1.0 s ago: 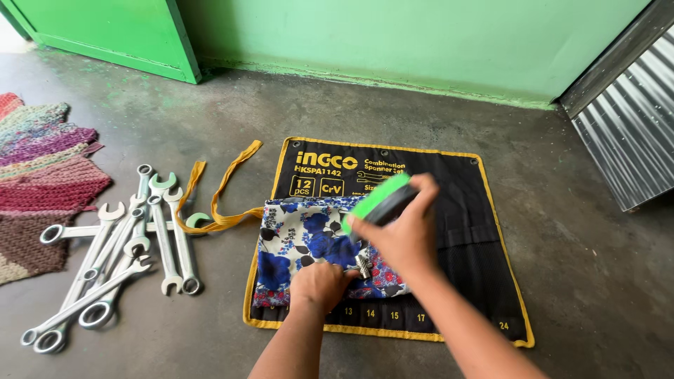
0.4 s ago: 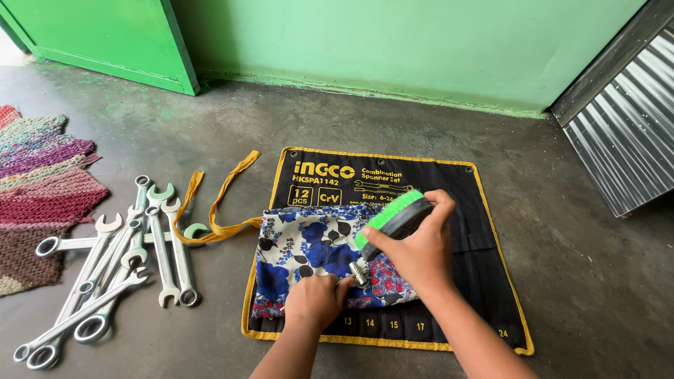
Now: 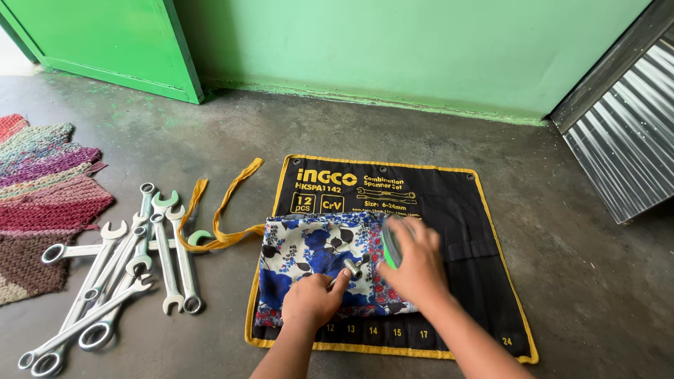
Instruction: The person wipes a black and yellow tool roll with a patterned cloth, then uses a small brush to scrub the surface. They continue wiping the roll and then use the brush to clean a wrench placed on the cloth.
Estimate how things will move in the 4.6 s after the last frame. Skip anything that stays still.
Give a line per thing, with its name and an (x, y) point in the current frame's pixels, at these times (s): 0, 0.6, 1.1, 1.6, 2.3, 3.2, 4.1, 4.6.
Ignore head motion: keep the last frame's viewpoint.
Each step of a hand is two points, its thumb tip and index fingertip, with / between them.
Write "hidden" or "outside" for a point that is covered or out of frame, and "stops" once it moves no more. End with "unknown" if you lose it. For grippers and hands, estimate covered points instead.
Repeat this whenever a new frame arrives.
small metal socket wrench: (339, 277) (342, 281) (344, 280) (345, 283) (352, 280) (351, 288) (357, 238) (361, 240)
left hand: (350, 273)/(332, 297) (348, 282)/(330, 305) (350, 277)/(331, 306) (357, 278)/(335, 305) (358, 275)/(334, 301) (342, 292)/(331, 297) (360, 242)/(356, 236) (362, 245)/(361, 242)
right hand: (381, 267)/(389, 223) (352, 286)/(357, 268) (356, 283)/(357, 269) (358, 283)/(356, 273) (364, 310)/(352, 259) (359, 307)/(366, 276) (378, 258)/(418, 218) (398, 255)/(421, 228)

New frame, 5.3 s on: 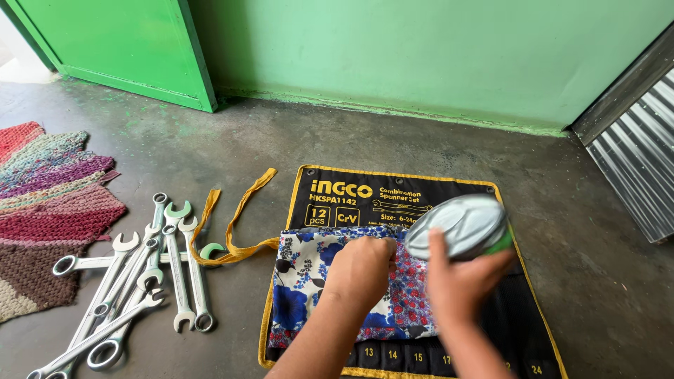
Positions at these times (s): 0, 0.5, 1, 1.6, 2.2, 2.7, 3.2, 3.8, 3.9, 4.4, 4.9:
grey oval scrub brush with green bristles: (459, 228) (428, 246) (416, 235) (414, 246) (433, 258) (454, 276) (454, 276) (454, 276) (454, 276) (438, 265) (349, 292)
small metal socket wrench: hidden hidden (369, 255) (370, 251) (339, 262) (405, 296) (403, 324) (403, 315) (397, 308) (366, 299) (400, 303)
left hand: (390, 263)/(386, 264) (380, 259)/(379, 256) (373, 267)/(368, 265) (372, 263)/(370, 258) (311, 254)/(317, 263) (361, 319)/(364, 299) (371, 337)/(364, 317) (370, 289)/(372, 287) (364, 289)/(365, 287) (327, 299)/(333, 297) (330, 308)/(333, 301)
right hand: (433, 232)/(493, 235) (408, 250)/(447, 237) (395, 245)/(431, 225) (389, 250)/(422, 231) (421, 256)/(449, 238) (395, 271)/(393, 269) (399, 313)/(385, 309) (392, 303)/(385, 300) (389, 300)/(384, 291) (418, 282)/(446, 240) (324, 295)/(359, 258)

